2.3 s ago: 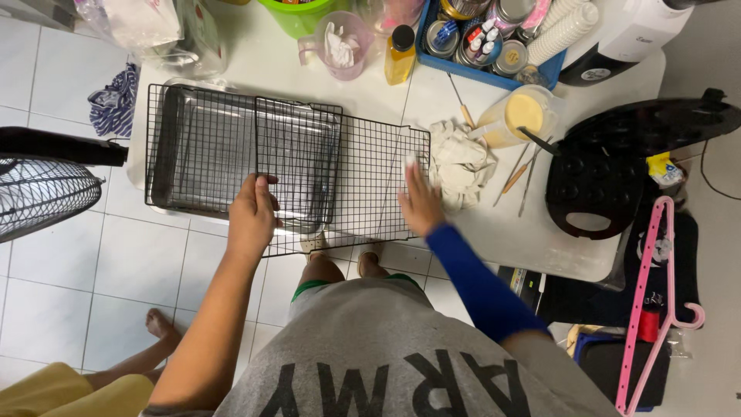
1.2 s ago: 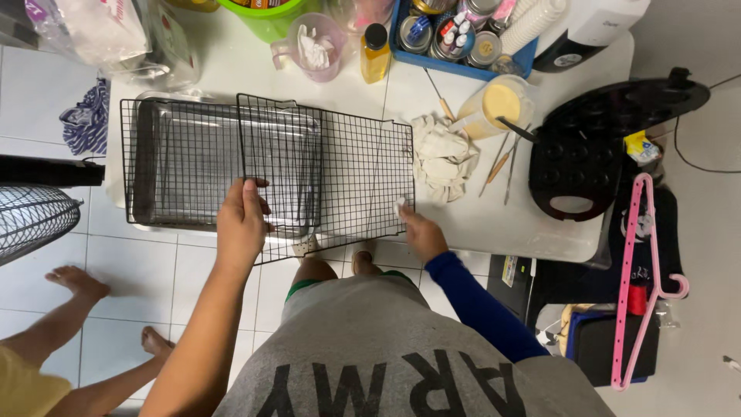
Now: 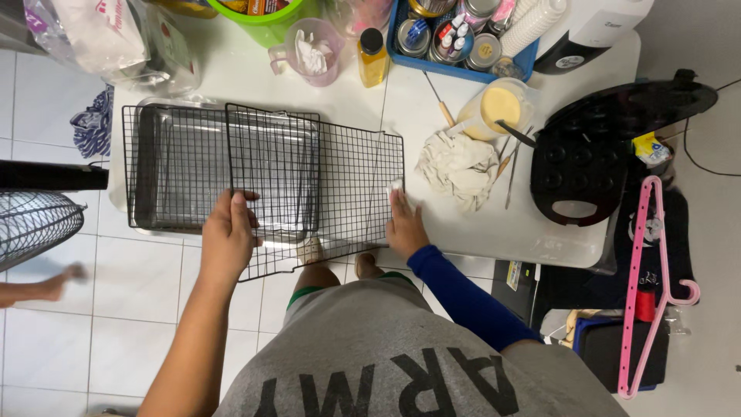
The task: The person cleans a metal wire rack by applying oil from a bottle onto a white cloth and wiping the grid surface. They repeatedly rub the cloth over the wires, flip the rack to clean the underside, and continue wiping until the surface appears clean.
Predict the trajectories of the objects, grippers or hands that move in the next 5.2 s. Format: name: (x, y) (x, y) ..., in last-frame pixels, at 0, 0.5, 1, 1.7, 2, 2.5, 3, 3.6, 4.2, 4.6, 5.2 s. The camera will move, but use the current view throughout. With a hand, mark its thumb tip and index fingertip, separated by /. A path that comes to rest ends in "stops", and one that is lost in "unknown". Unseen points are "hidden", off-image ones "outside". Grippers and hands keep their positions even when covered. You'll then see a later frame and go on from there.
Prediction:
black wire cooling rack: (321, 191) (315, 189) (318, 186) (316, 188) (315, 185) (307, 180) stops
small folded white wiping cloth: (395, 189) (392, 170) (395, 159) (389, 158) (384, 187) (371, 140) (373, 149) (375, 179) (377, 217) (367, 131) (376, 214)
left hand: (239, 193)/(256, 199) (233, 193)/(252, 199) (241, 188)/(256, 195) (236, 190)/(250, 196) (233, 189)/(248, 196) (225, 188)/(243, 192) (226, 185)/(242, 190) (222, 188)/(237, 194) stops
right hand: (392, 221)/(395, 190) (387, 201)/(392, 169) (387, 177)/(394, 158) (387, 180)/(391, 159) (384, 221)/(382, 195) (367, 168)/(368, 141) (366, 176)/(370, 147) (368, 213)/(369, 182) (378, 251)/(372, 219) (364, 161)/(361, 138) (384, 214)/(380, 200)

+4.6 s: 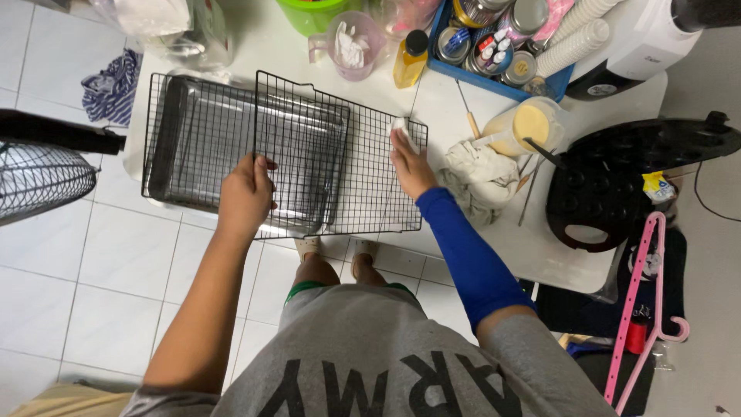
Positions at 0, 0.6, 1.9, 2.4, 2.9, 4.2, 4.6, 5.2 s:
black wire cooling rack: (344, 163) (342, 167) (344, 168) (343, 171) (343, 170) (277, 161) (211, 161) (294, 199)
small folded white wiping cloth: (401, 129) (395, 211) (376, 210) (376, 121) (376, 214) (392, 209) (383, 203) (372, 183)
left hand: (262, 158)/(273, 170) (261, 161)/(271, 172) (262, 163)/(274, 173) (263, 165)/(272, 177) (261, 166)/(272, 177) (143, 205)/(177, 202) (173, 270)/(168, 271) (226, 268)/(216, 290)
right hand: (394, 157)/(393, 134) (404, 212)/(402, 198) (367, 243)/(370, 209) (366, 150)/(373, 120) (380, 238)/(370, 216) (414, 209)/(391, 188) (397, 196)/(383, 178) (377, 162)/(363, 146)

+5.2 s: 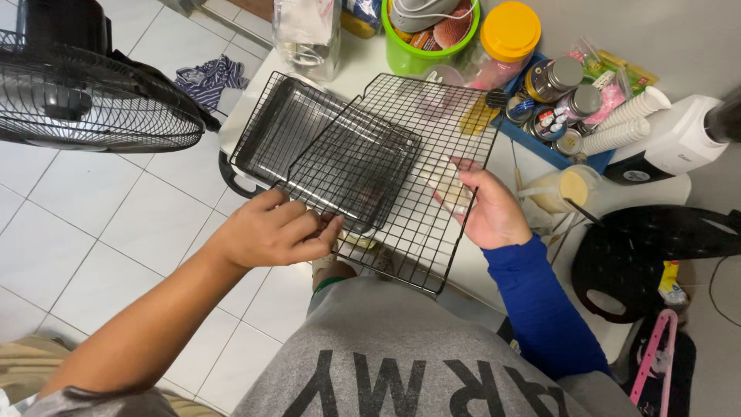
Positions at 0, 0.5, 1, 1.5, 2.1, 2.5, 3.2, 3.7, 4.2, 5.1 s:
black wire cooling rack: (396, 180) (425, 103) (389, 119) (509, 185) (528, 197) (515, 184) (371, 166) (507, 202) (535, 220) (618, 235)
black wire cooling rack: (326, 149) (326, 149) (326, 149) (326, 149) (326, 149) (326, 149) (326, 149) (373, 181) (375, 182) (353, 156)
small folded white wiping cloth: (452, 190) (466, 172) (429, 236) (423, 171) (441, 178) (416, 193) (503, 248) (540, 356) (563, 373) (644, 401)
left hand: (331, 216)/(323, 229) (309, 201)/(313, 171) (264, 156)/(306, 145) (336, 157)/(380, 160) (363, 170)/(403, 172) (341, 160)/(383, 162) (245, 149)/(275, 158) (303, 151)/(294, 152) (295, 147)/(293, 150) (238, 122)/(245, 116)
right hand: (466, 172)/(452, 159) (480, 180)/(481, 152) (447, 251)/(434, 218) (441, 188)/(437, 168) (434, 198)/(428, 181) (426, 196)/(418, 182) (491, 209)/(456, 204) (532, 296)/(518, 289) (566, 312)/(541, 300) (670, 346)/(646, 326)

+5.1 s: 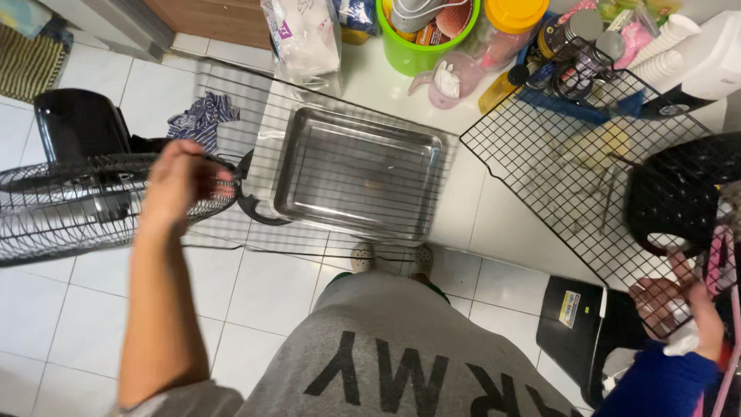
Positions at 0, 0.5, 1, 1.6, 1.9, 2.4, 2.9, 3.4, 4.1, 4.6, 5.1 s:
black wire cooling rack: (602, 188) (411, 163) (355, 178) (335, 176) (335, 166) (286, 156) stops
black wire cooling rack: (318, 162) (145, 251) (151, 284) (164, 281) (184, 272) (231, 230) (291, 209) (295, 190) (312, 166) (302, 163) (302, 163)
small folded white wiping cloth: (681, 339) (492, 246) (455, 251) (431, 238) (426, 228) (455, 212) (441, 161) (446, 161) (437, 188) (391, 183) (383, 181)
left hand: (193, 160)/(199, 151) (4, 297)/(22, 274) (19, 326)/(45, 293) (36, 324)/(69, 282) (63, 309)/(86, 272) (107, 264)/(126, 238) (182, 251)/(201, 237) (203, 239)/(217, 230) (257, 223)/(263, 219) (368, 215)/(369, 195) (376, 194)/(368, 174)
right hand: (699, 278)/(671, 260) (476, 205)/(465, 191) (433, 215)/(423, 204) (410, 209)/(409, 208) (403, 202)/(415, 204) (460, 191)/(456, 197) (451, 174)/(443, 162) (452, 165)/(456, 147) (440, 193)/(444, 183) (395, 188)/(402, 175) (392, 198)/(397, 179)

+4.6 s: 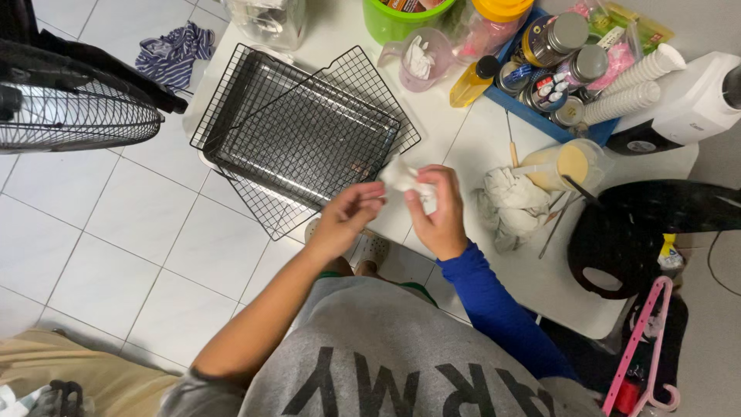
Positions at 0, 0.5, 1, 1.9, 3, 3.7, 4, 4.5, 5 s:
small folded white wiping cloth: (408, 183) (401, 180) (414, 185) (415, 196) (394, 203) (400, 219) (401, 229) (399, 249) (422, 172)
left hand: (373, 210)/(378, 189) (389, 191)/(385, 168) (396, 199)/(393, 177) (388, 197)/(389, 183) (381, 202)/(390, 195) (377, 216)/(390, 209) (378, 216)/(388, 221) (381, 247)/(378, 243) (367, 257)/(359, 255)
right hand: (411, 189)/(422, 177) (407, 199)/(418, 181) (421, 194)/(419, 183) (450, 181)/(422, 178) (390, 238)/(382, 224) (419, 218)/(425, 225) (416, 225)/(425, 230) (408, 249)/(406, 240) (423, 192)/(418, 171)

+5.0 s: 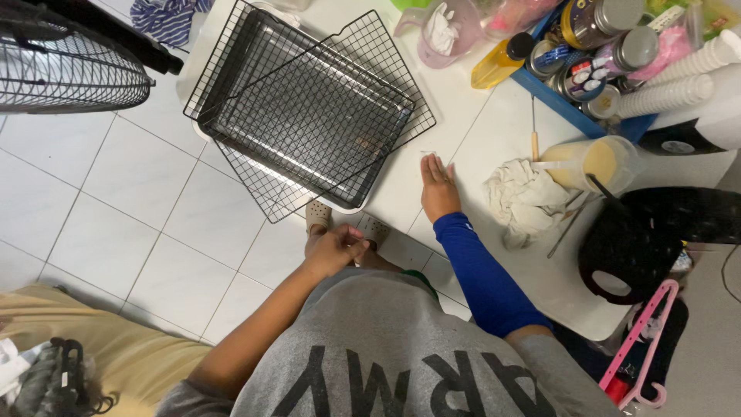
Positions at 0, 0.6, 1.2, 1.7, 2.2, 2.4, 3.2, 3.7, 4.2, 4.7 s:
black wire cooling rack: (321, 117) (321, 117) (321, 117) (321, 117) (322, 116) (324, 119) (320, 134) (409, 180) (426, 201) (450, 201)
small folded white wiping cloth: (430, 159) (418, 169) (405, 192) (421, 210) (433, 173) (417, 190) (431, 198) (463, 149) (442, 178) (471, 187)
left hand: (366, 244)/(357, 241) (364, 243)/(361, 242) (362, 241)/(359, 242) (271, 230)/(281, 230) (259, 184)/(272, 184) (268, 186)/(279, 183) (254, 163)/(276, 167) (279, 169)/(327, 182) (335, 174)/(361, 192) (343, 176)/(346, 155)
right hand: (429, 179)/(426, 157) (418, 196)/(415, 170) (407, 209)/(398, 192) (431, 205)/(417, 199) (442, 189)/(431, 172) (425, 203)/(416, 188) (446, 204)/(428, 184) (479, 171)/(469, 135) (443, 199)/(441, 172) (461, 208)/(470, 183)

